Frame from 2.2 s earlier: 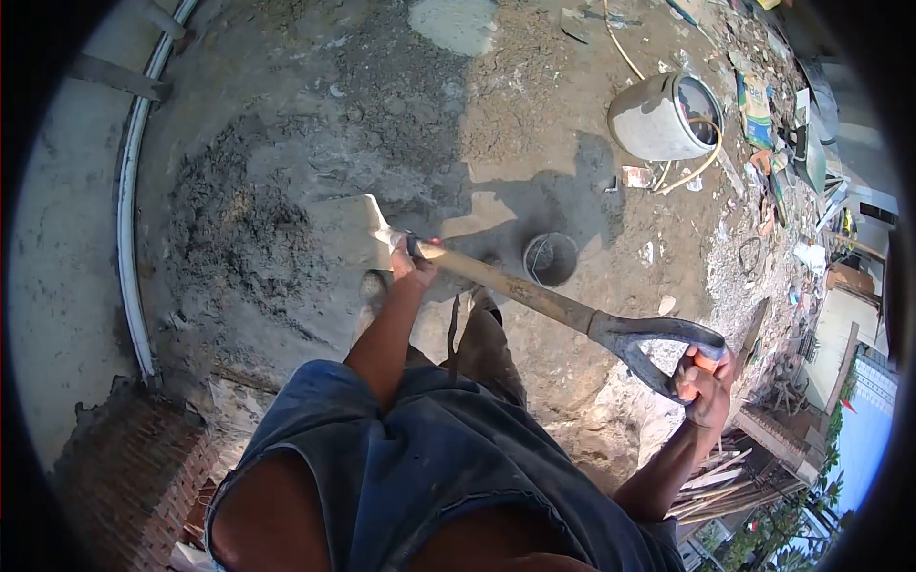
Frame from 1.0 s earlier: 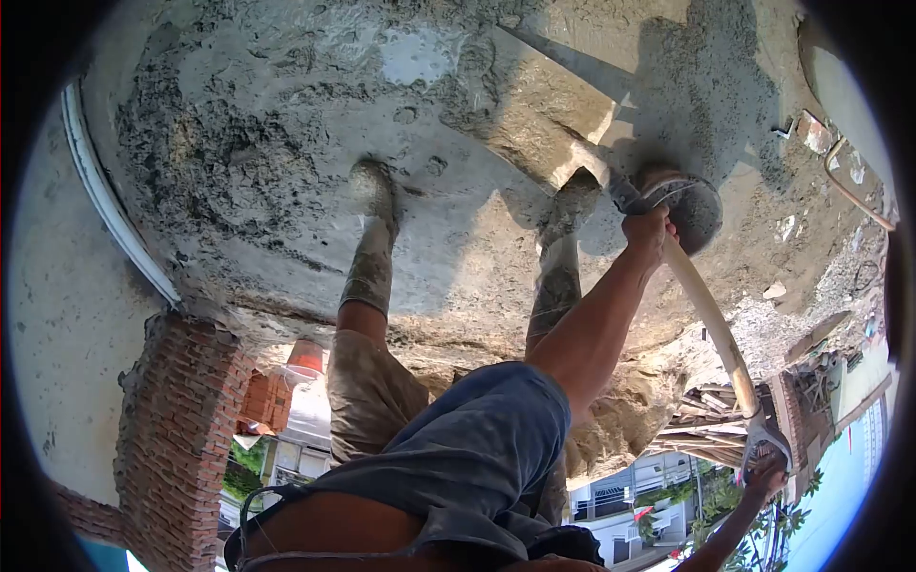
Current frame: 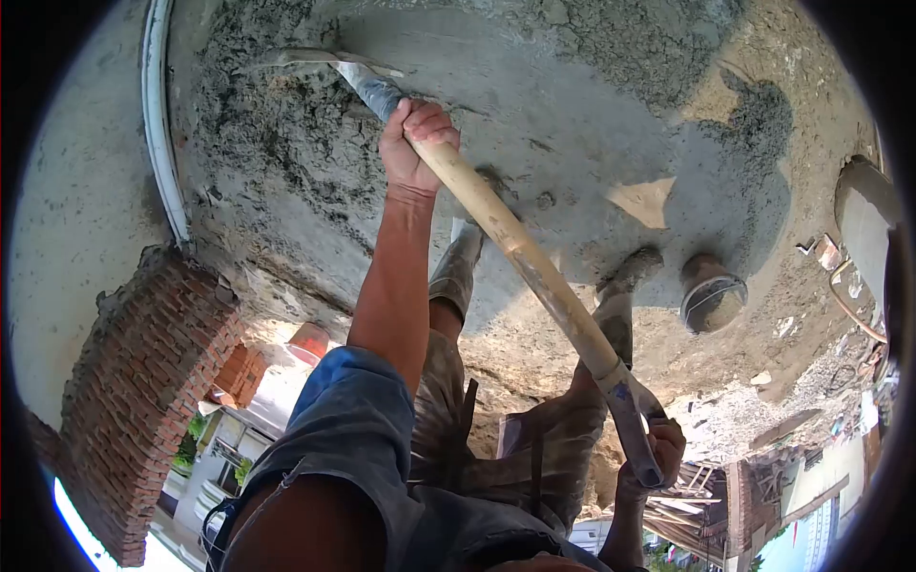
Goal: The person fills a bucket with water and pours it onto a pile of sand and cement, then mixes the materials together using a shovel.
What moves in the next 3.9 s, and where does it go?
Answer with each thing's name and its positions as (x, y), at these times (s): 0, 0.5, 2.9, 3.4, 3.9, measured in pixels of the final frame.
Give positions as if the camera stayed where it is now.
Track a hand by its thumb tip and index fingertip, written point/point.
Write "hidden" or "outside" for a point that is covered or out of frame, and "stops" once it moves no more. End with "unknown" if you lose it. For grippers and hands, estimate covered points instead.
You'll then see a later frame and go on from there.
shovel with wooden shaft and D-grip: (484, 204) (595, 258) hidden hidden hidden
left hand: (398, 98)/(405, 116) (500, 113)/(504, 133) unknown
right hand: (648, 435)/(654, 436) (669, 401)/(677, 402) unknown

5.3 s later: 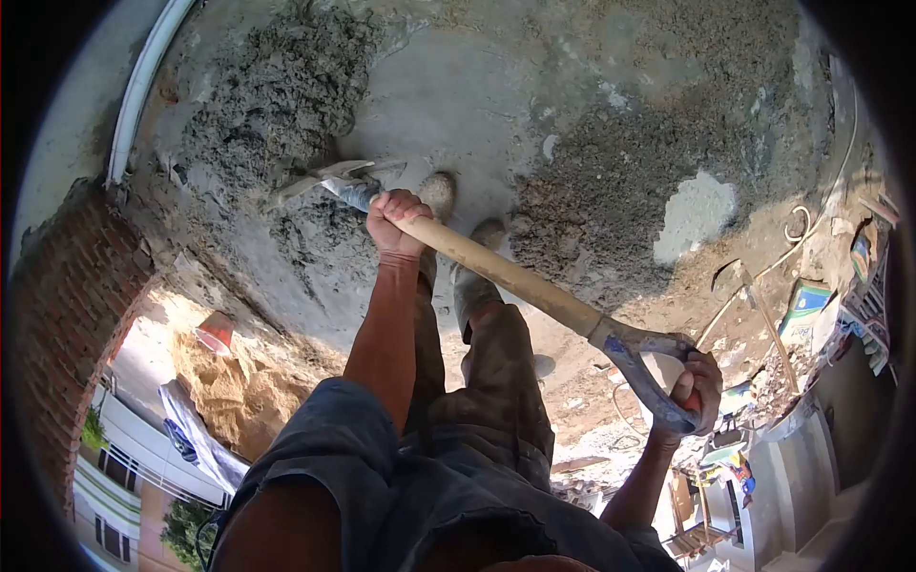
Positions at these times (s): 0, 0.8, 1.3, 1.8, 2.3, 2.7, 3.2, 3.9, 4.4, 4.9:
shovel with wooden shaft and D-grip: (479, 260) (605, 126) (658, 68) outside outside outside outside outside outside hidden
left hand: (386, 192)/(385, 205) (544, 73)/(546, 84) (627, 38)/(627, 41) outside (267, 66)/(280, 68) outside outside outside (240, 16)/(245, 20) outside
right hand: (697, 374)/(700, 376) (786, 268)/(782, 276) (867, 213)/(865, 230) unknown

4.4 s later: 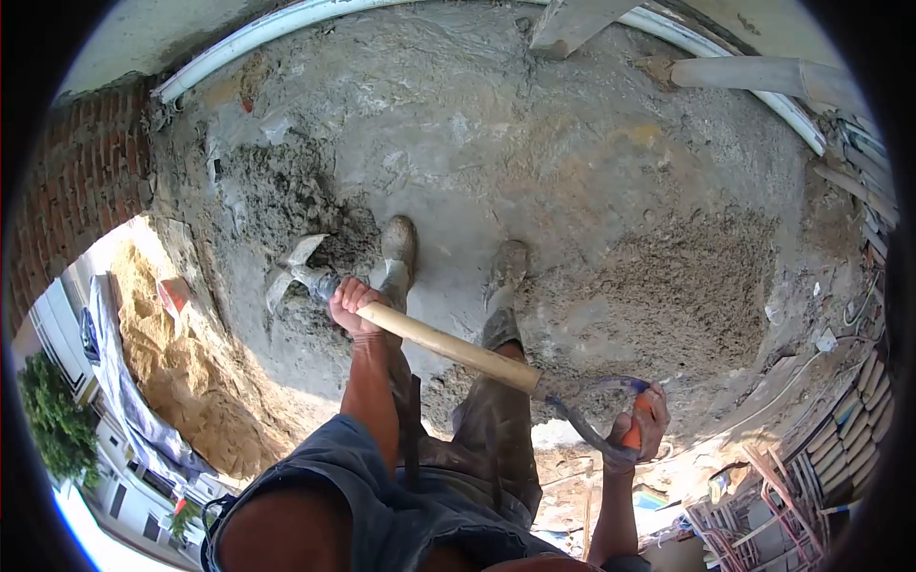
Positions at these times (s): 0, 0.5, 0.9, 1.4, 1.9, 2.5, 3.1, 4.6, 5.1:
shovel with wooden shaft and D-grip: (437, 340) (576, 200) (375, 95) (290, 143) (392, 261) (555, 279) (382, 250) (421, 564) (410, 565)
left hand: (341, 285)/(343, 293) (561, 159)/(558, 165) (367, 85)/(364, 89) (272, 147)/(273, 158) (331, 230)/(331, 234) (544, 239)/(540, 242) (344, 201)/(342, 212) (419, 534)/(426, 533) (400, 568)/(402, 567)
right hand: (621, 412)/(634, 402) (756, 380)/(749, 404) outside/(592, 17) (481, 13)/(503, 29) (633, 320)/(635, 325) (722, 425)/(710, 445) (648, 334)/(651, 358) outside outside

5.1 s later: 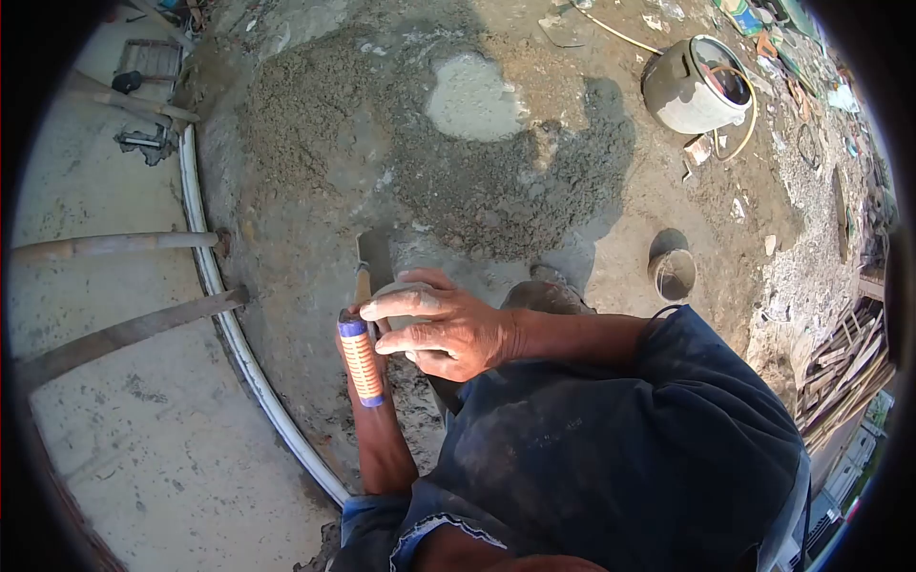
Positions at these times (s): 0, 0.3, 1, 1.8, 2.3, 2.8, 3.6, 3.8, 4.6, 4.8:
shovel with wooden shaft and D-grip: (364, 293) (518, 284) (585, 302) (559, 385) (554, 336) (589, 274) (604, 195) (591, 195) (568, 329) (578, 310)
left hand: (348, 313)/(361, 307) (496, 330)/(533, 309) (488, 487)/(529, 456) (588, 533)/(602, 521) (566, 487)/(580, 479) (572, 445)/(589, 438) (583, 338)/(596, 344) (541, 348)/(554, 350) (556, 472)/(569, 469) (563, 461)/(575, 459)
right hand: (420, 338)/(394, 337) (503, 265)/(501, 283) (588, 194)/(589, 201) (525, 347)/(532, 351) (526, 294)/(530, 297) (564, 225)/(568, 230) (579, 132)/(587, 125) (580, 149)/(587, 141) (549, 288)/(554, 295) (559, 265)/(563, 270)

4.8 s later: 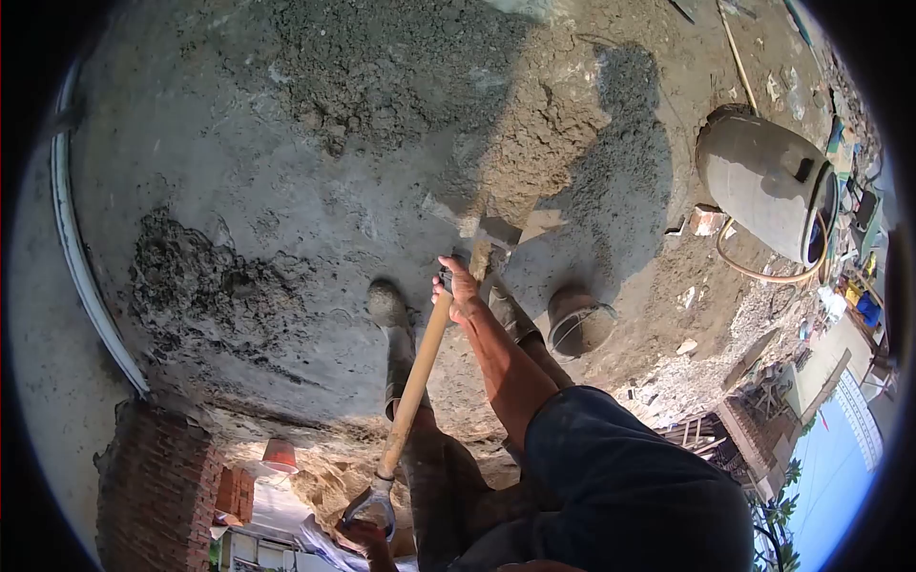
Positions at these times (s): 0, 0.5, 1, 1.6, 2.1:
shovel with wooden shaft and D-grip: (431, 340) (506, 304) (466, 360) (503, 324) (562, 265)
left hand: (331, 520)/(348, 523) (357, 456)/(373, 471) (310, 513)/(331, 522) (374, 491)/(391, 497) (403, 427)/(417, 436)
right hand: (442, 255)/(444, 262) (543, 204)/(554, 209) (493, 295)/(491, 297) (516, 251)/(523, 259) (609, 178)/(604, 182)

